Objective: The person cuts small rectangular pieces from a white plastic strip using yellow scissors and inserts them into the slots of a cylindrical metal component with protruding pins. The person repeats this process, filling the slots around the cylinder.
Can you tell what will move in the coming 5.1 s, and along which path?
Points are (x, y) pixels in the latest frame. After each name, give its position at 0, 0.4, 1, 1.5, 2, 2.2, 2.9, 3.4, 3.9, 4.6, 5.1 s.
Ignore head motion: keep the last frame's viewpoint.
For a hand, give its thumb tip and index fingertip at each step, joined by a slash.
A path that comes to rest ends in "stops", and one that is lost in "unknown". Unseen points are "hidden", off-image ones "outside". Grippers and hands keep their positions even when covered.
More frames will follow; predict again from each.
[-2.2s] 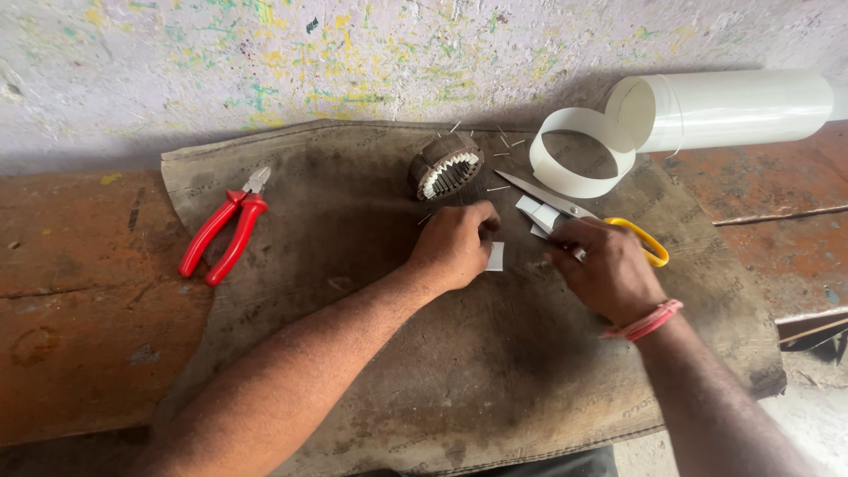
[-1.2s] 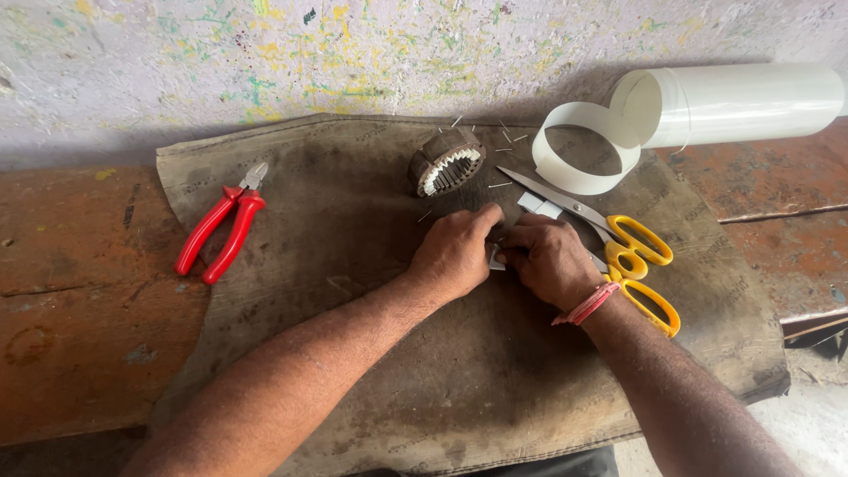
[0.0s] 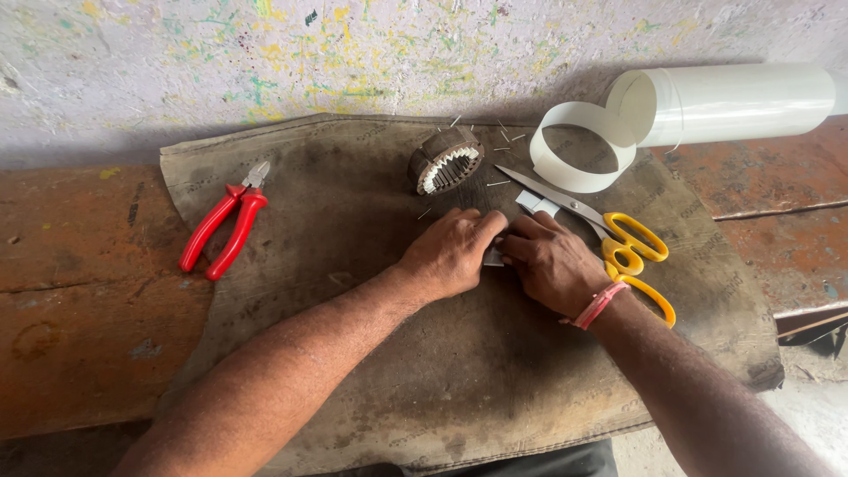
small white plastic piece: (493, 257) (490, 257) (508, 254) (507, 255) (507, 256) (505, 256) (503, 256) (505, 246) stops
yellow-handled scissors: (611, 276) (610, 271) (620, 291) (610, 292) (607, 293) (607, 294) (604, 292) (601, 293) (593, 282) (600, 287) (605, 290)
left hand: (481, 244)/(494, 230) (488, 264)/(491, 235) (492, 266)/(514, 186) (488, 264)/(508, 191) (486, 263)/(506, 194) (486, 260)/(506, 193) (487, 257)/(503, 196) (490, 259)/(483, 185) (483, 243)/(505, 177) (471, 255)/(502, 191) (470, 246)/(504, 200)
right hand: (514, 261)/(501, 253) (563, 245)/(559, 231) (539, 256)/(541, 252) (516, 250)/(524, 247) (518, 248)/(526, 246) (519, 247)/(529, 249) (517, 246)/(526, 247) (527, 244)/(530, 236) (527, 271)/(508, 244) (527, 278)/(506, 253) (532, 282)/(510, 256)

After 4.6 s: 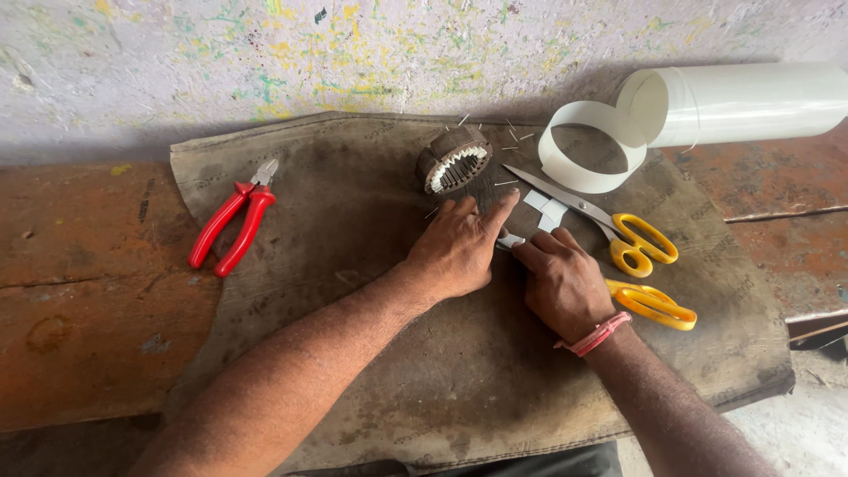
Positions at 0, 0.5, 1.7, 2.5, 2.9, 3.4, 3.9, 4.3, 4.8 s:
slotted cylindrical metal stator: (454, 160) (454, 160) (454, 160) (454, 160) (454, 160) (454, 160) (442, 170) (445, 172) (460, 179)
small white plastic piece: (511, 241) (511, 242) (497, 184) (482, 203) (478, 203) (483, 203) (484, 207) (477, 206) (477, 197)
left hand: (478, 253)/(510, 190) (478, 245)/(512, 198) (480, 186)/(481, 169) (466, 196)/(468, 193) (465, 196)/(467, 195) (470, 141)/(443, 98) (455, 137)/(433, 128) (440, 131)/(436, 139) (454, 149)/(450, 153)
right hand: (534, 276)/(514, 252) (539, 280)/(517, 254) (505, 193)/(510, 173) (483, 219)/(483, 186) (482, 217)/(483, 196) (478, 216)/(487, 197) (478, 221)/(486, 202) (474, 218)/(482, 202) (477, 206)/(485, 193)

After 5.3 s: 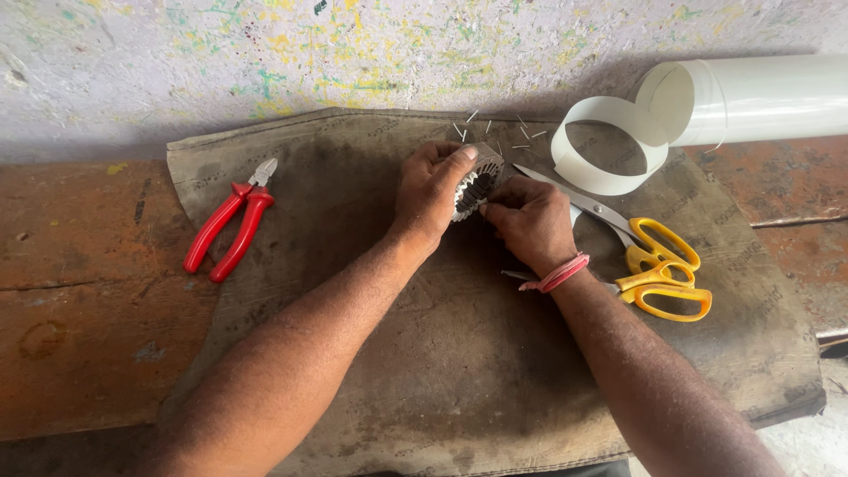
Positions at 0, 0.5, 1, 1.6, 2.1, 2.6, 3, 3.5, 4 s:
left hand: (468, 152)/(466, 153) (475, 156)/(473, 156) (480, 156)/(476, 160) (485, 160)/(470, 154) (490, 159)/(488, 163) (489, 159)/(483, 168) (489, 160)/(487, 169) (492, 159)/(491, 168) (463, 138)/(469, 146)
right hand: (485, 207)/(488, 204) (481, 222)/(478, 209) (478, 221)/(485, 204) (488, 226)/(507, 203) (491, 217)/(522, 205) (489, 211)/(519, 201) (492, 206)/(521, 197) (486, 202)/(518, 194) (503, 202)/(521, 159)

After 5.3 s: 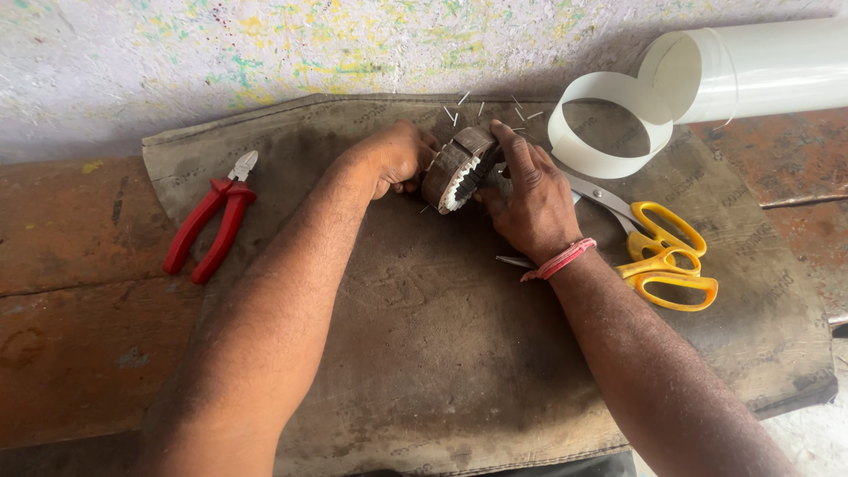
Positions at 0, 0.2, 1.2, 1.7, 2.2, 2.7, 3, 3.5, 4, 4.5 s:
slotted cylindrical metal stator: (461, 170) (460, 171) (464, 170) (463, 169) (470, 168) (475, 166) (471, 168) (476, 167) stops
left hand: (439, 169)/(444, 165) (435, 170)/(450, 154) (429, 169)/(446, 145) (430, 169)/(449, 144) (434, 168)/(458, 151) (447, 161)/(448, 146) (443, 166)/(450, 150) (450, 166)/(452, 167) (455, 162)/(454, 160) (486, 143)/(456, 97)
right hand: (480, 195)/(496, 123) (481, 196)/(495, 125) (481, 194)/(498, 133) (481, 195)/(500, 132) (481, 192)/(506, 139) (508, 179)/(517, 149) (486, 206)/(484, 189) (485, 203)/(486, 196) (490, 199)/(493, 187) (535, 193)/(548, 188)

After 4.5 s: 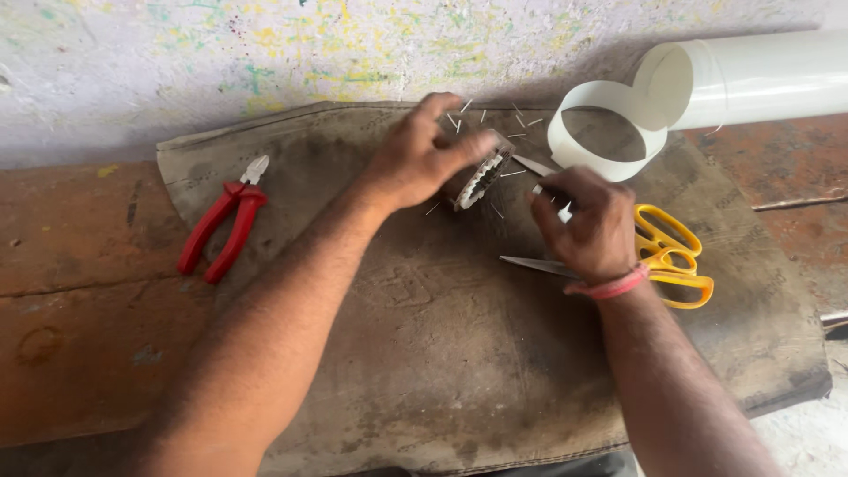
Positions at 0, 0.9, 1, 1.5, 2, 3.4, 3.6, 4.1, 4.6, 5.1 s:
slotted cylindrical metal stator: (474, 172) (454, 165) (456, 165) (464, 170) (470, 167) (459, 190) (442, 188) (452, 165) (453, 174) (453, 176)
yellow-handled scissors: (615, 276) (587, 268) (576, 269) (578, 266) (575, 263) (605, 269) (606, 269) (590, 267) (574, 254) (560, 259)
left hand: (481, 148)/(451, 104) (448, 113)/(450, 107) (454, 112)/(450, 106) (468, 123)/(460, 108) (487, 140)/(470, 119) (482, 146)/(456, 128) (452, 128)/(441, 145) (455, 98)/(444, 131) (460, 110)/(434, 166) (470, 112)/(433, 169)
right hand: (529, 196)/(541, 191) (508, 229)/(494, 207) (498, 231)/(488, 208) (501, 229)/(488, 214) (493, 226)/(482, 215) (527, 229)/(531, 220) (525, 231)/(529, 222) (515, 235)/(508, 213) (497, 230)/(483, 199) (488, 228)/(475, 196)

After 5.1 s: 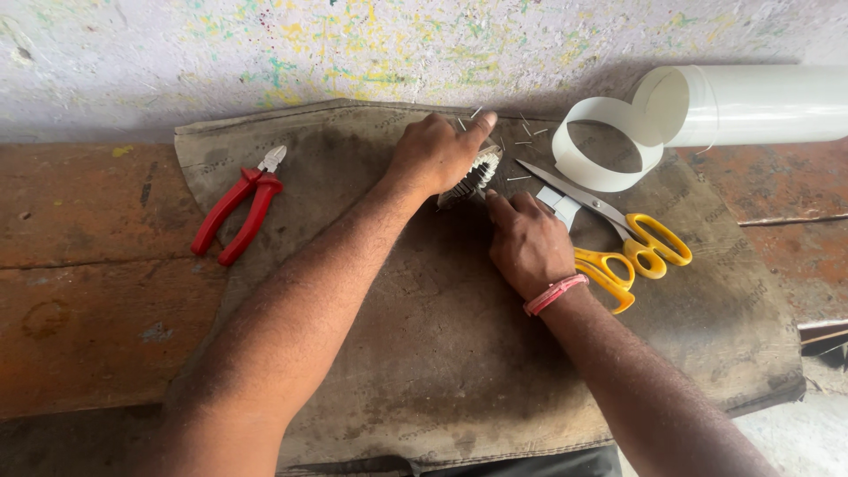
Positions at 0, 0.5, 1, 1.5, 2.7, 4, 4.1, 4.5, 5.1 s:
slotted cylindrical metal stator: (470, 174) (470, 175) (469, 178) (469, 174) (454, 177) (455, 178) (455, 178) (452, 177) (457, 171)
yellow-handled scissors: (571, 257) (562, 260) (566, 256) (613, 258) (635, 270) (633, 267) (633, 265) (632, 263) (648, 263)
left hand: (492, 113)/(451, 166) (494, 120)/(455, 156) (492, 123)/(453, 155) (481, 118)/(469, 131) (483, 154)/(415, 153) (483, 140)/(458, 144) (480, 141)/(456, 145) (484, 144)/(458, 152) (480, 131)/(456, 149)
right hand: (501, 225)/(490, 195) (491, 234)/(484, 194) (495, 220)/(481, 205) (531, 229)/(525, 207) (568, 235)/(574, 233) (566, 235)/(571, 235) (565, 237)/(571, 236) (568, 230)/(573, 230) (596, 218)/(604, 223)

